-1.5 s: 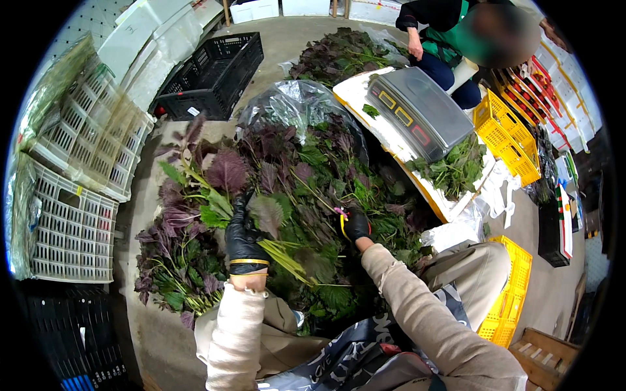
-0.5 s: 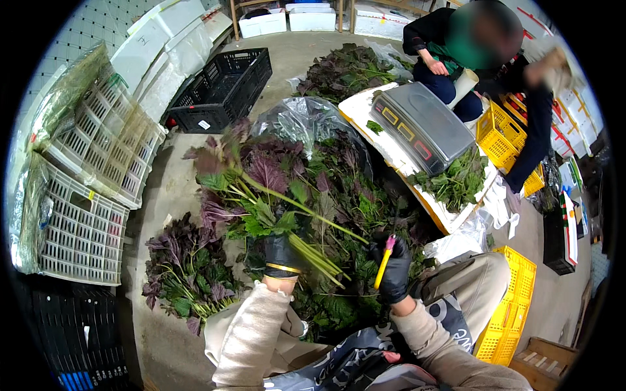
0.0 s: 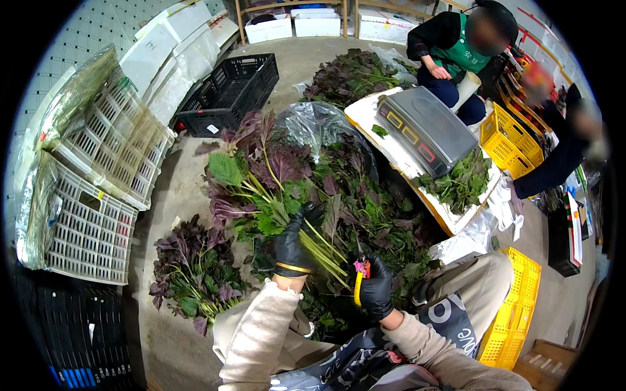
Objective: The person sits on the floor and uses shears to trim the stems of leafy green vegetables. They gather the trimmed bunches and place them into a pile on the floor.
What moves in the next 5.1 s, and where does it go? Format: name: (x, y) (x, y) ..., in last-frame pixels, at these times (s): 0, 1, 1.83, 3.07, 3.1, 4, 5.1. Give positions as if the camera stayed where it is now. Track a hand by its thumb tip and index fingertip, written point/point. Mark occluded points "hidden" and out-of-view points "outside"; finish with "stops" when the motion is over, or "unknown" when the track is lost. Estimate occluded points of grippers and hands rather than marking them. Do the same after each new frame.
yellow-handled shears: (361, 271) (402, 241) (386, 272) (388, 277) stops
bunch of purple-green leafy stems: (266, 194) (179, 180) (199, 287) (208, 263) stops
bunch of purple-green leafy stems: hidden hidden hidden hidden hidden (257, 198) (231, 214)
left hand: (296, 212)/(310, 205) (208, 196)/(216, 188) (214, 306)/(214, 305) (287, 239)/(292, 236) (286, 239)/(291, 236) (300, 235)/(301, 211) (256, 233)/(256, 225)
right hand: (356, 273)/(359, 257) (402, 244)/(404, 229) (400, 273)/(401, 266) (361, 229)/(369, 227) (361, 227)/(368, 224) (350, 259)/(345, 257) (396, 222)/(395, 216)

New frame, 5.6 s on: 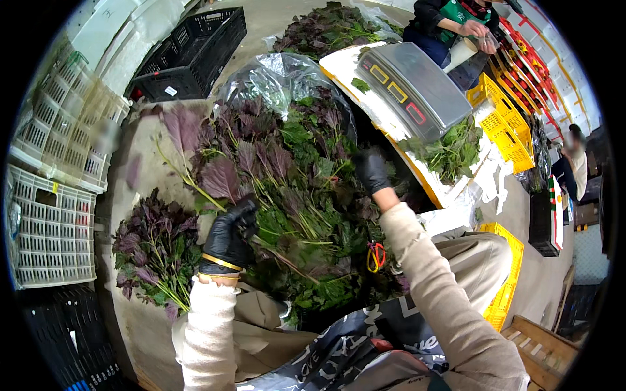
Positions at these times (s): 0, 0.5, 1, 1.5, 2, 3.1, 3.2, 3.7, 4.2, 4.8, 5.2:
bunch of purple-green leafy stems: (207, 191) (222, 181) (172, 199) (175, 209) (192, 197) (240, 196) (230, 198) (229, 194) (229, 200) (174, 209) (169, 210)
left hand: (241, 204)/(248, 196) (262, 195)/(274, 183) (193, 185)/(222, 178) (210, 197)/(216, 184) (227, 191)/(237, 176) (287, 202)/(279, 199) (281, 205)/(276, 199) (289, 232)/(270, 196) (287, 226)/(280, 206) (188, 201)/(195, 200) (191, 199)/(199, 192)
right hand: (356, 162)/(354, 158) (335, 158)/(319, 150) (333, 167)/(333, 160) (330, 190)/(329, 188) (370, 190)/(360, 185) (325, 236)/(319, 232) (325, 226)/(318, 232) (322, 226)/(313, 222) (343, 219)/(336, 213) (340, 205)/(342, 196) (321, 201)/(325, 201)

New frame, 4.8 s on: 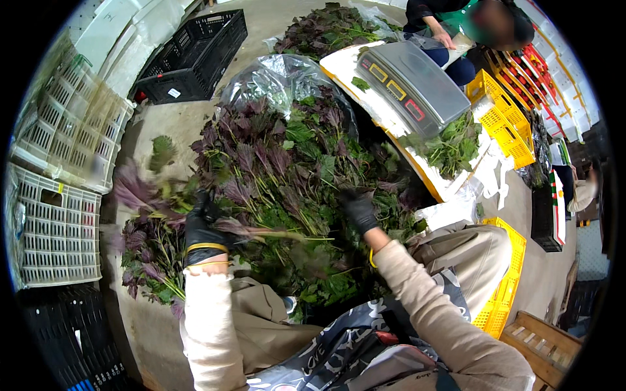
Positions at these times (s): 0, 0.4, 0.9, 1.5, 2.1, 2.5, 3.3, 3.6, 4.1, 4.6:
bunch of purple-green leafy stems: (181, 205) (176, 206) (207, 196) (236, 173) (222, 178) (175, 175) (200, 184) (197, 183) (210, 181) (221, 173)
left hand: (194, 197)/(201, 196) (198, 194)/(206, 188) (240, 185)/(256, 186) (276, 194)/(283, 195) (245, 193)/(251, 183) (196, 188)/(205, 187) (229, 198)/(238, 186) (231, 194)/(242, 182) (253, 185)/(271, 182) (274, 211)/(266, 189)
right hand: (342, 200)/(344, 192) (324, 196)/(328, 196) (367, 226)/(364, 220) (324, 250)/(330, 225) (392, 194)/(384, 179) (405, 159)/(433, 150) (359, 212)/(357, 207) (375, 197)/(373, 194) (353, 226)/(348, 216) (316, 252)/(315, 240)

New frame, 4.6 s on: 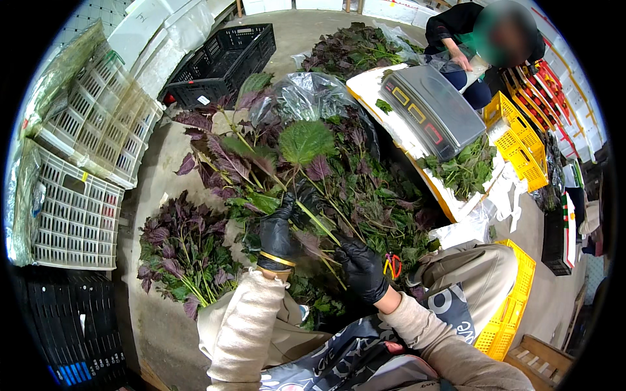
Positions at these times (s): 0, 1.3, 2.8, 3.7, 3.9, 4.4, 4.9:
bunch of purple-green leafy stems: (252, 181) (226, 191) (250, 181) (234, 183) (236, 185) (235, 185) (254, 194)
left hand: (299, 220)/(294, 199) (262, 195)/(268, 185) (282, 199)/(295, 194) (267, 191)/(276, 189) (270, 191)/(280, 187) (272, 194)/(280, 186) (286, 211)/(289, 202)
right hand: (336, 260)/(335, 248) (350, 233)/(355, 230) (351, 265)/(345, 265) (358, 235)/(359, 227) (357, 242)/(358, 233) (357, 235)/(353, 232) (345, 240)/(343, 238)

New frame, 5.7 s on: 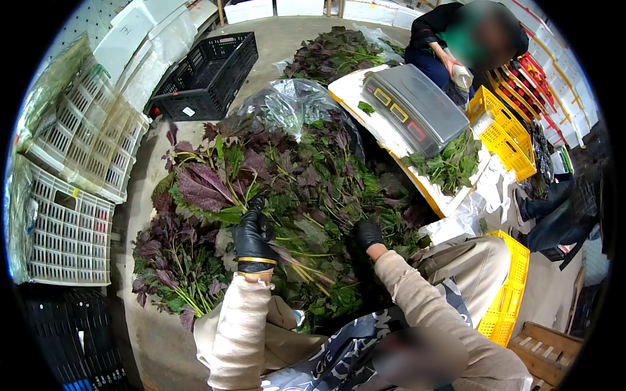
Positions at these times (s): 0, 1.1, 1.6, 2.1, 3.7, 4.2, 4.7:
bunch of purple-green leafy stems: (223, 197) (236, 199) (225, 197) (220, 195) (191, 217) (207, 206) (205, 213)
left hand: (258, 205)/(262, 197) (295, 227)/(284, 203) (279, 229)/(275, 209) (260, 208)/(262, 186) (215, 213)/(217, 199) (233, 204)/(234, 192) (229, 204)/(232, 192)
right hand: (355, 230)/(358, 228) (344, 236)/(345, 227) (335, 243)/(333, 217) (392, 197)/(384, 186) (317, 247)/(324, 235) (337, 222)/(339, 215) (349, 225)/(353, 221)

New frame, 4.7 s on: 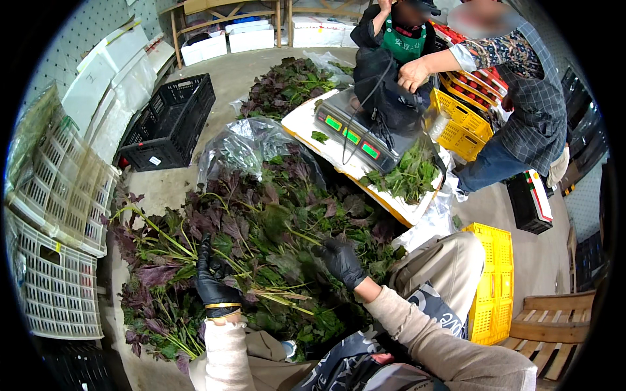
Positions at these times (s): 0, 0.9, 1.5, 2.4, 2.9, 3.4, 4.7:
bunch of purple-green leafy stems: (184, 259) (185, 256) (189, 253) (227, 243) (183, 249) (175, 251) (183, 255)
left hand: (204, 249)/(205, 238) (206, 248)/(208, 238) (213, 249)/(217, 236) (239, 249)/(250, 241) (212, 251)/(217, 239) (203, 253)/(209, 239) (216, 250)/(221, 240)
right hand: (320, 252)/(324, 247) (326, 248)/(322, 243) (334, 243)/(329, 235) (322, 305)/(310, 297) (336, 286)/(328, 269) (350, 300)/(343, 292) (372, 220)/(364, 212)

